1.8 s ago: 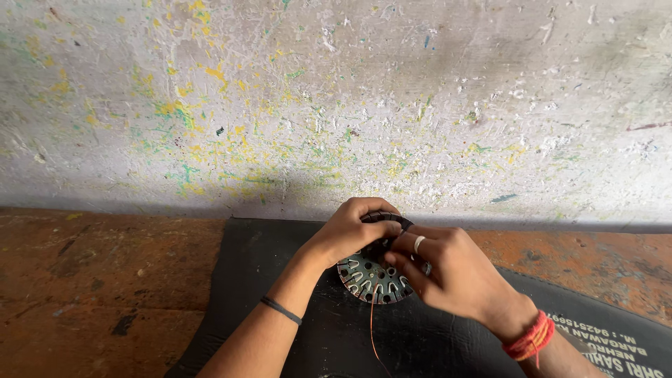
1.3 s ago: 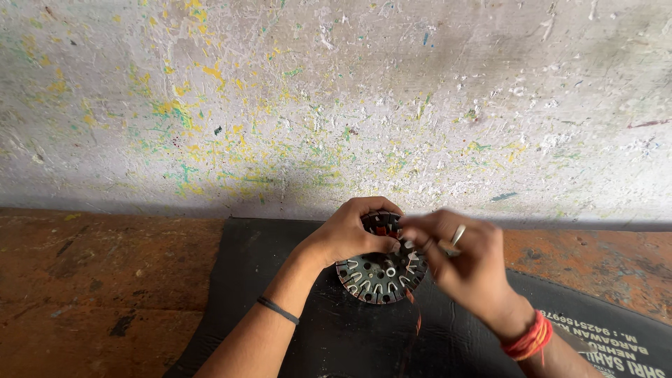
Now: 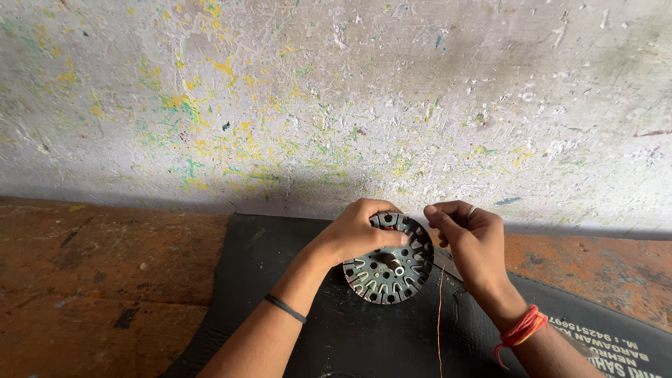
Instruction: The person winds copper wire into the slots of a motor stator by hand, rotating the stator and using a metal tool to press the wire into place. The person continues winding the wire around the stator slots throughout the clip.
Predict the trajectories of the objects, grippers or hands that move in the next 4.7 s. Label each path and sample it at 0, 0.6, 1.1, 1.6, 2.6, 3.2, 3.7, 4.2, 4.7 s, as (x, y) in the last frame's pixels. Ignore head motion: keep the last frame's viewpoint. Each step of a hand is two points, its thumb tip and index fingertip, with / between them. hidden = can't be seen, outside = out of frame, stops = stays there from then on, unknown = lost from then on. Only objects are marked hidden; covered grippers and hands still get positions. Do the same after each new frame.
thin copper wire: (440, 289) (439, 292) (443, 294) (428, 329) (391, 346) (388, 315) (365, 313) (350, 301) hidden
left hand: (404, 241)/(406, 221) (398, 198)/(380, 236) (395, 198)/(369, 233) (396, 204)/(394, 234) (407, 234)/(404, 223) (405, 236)/(403, 222) (399, 220)/(404, 224) (400, 225)/(403, 221) (406, 232)/(404, 220)
right hand: (431, 211)/(429, 214) (437, 209)/(427, 211) (428, 220)/(420, 232) (400, 261)/(418, 278) (407, 313)/(424, 326) (368, 368)/(387, 374) (429, 250)/(418, 241) (413, 258)/(397, 246) (362, 367)/(384, 359)

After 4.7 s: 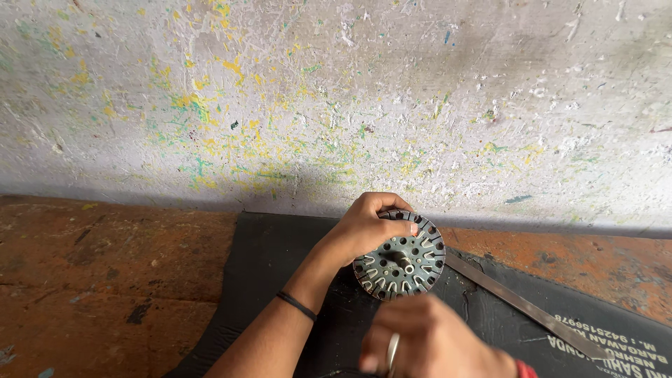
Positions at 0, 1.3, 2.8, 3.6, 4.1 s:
thin copper wire: hidden (444, 319) (461, 316) (374, 340) hidden
left hand: (416, 232)/(413, 220) (417, 249)/(417, 223) (402, 203)/(399, 232) (418, 226)/(415, 226) (407, 210)/(409, 225)
right hand: (373, 366)/(394, 358) (435, 227)/(424, 219) (441, 215)/(436, 221) (379, 317)/(407, 325) (420, 311)/(411, 314)

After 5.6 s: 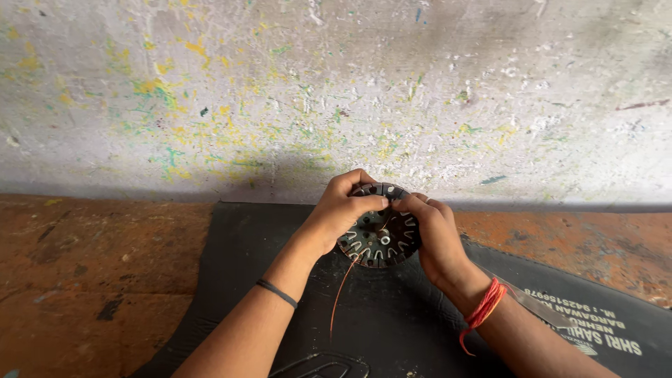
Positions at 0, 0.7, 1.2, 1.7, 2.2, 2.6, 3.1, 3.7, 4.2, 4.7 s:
thin copper wire: (343, 281) (337, 283) (333, 298) (428, 295) (439, 284) (448, 282) (438, 279) (421, 320) (344, 307) (349, 274)
left hand: (385, 202)/(380, 195) (368, 182)/(364, 192) (391, 212)/(376, 194) (391, 212)/(394, 207) (407, 221)/(413, 187) (381, 200)/(391, 208) (362, 176)/(384, 197) (385, 203)/(387, 184) (383, 205)/(385, 187) (375, 195)/(382, 185)
right hand: (404, 203)/(395, 207) (400, 226)/(387, 201) (360, 284)/(355, 285) (414, 183)/(417, 177) (419, 185)/(419, 180) (426, 180)/(417, 180) (408, 195)/(401, 199) (376, 237)/(384, 246) outside (392, 234)/(372, 223)

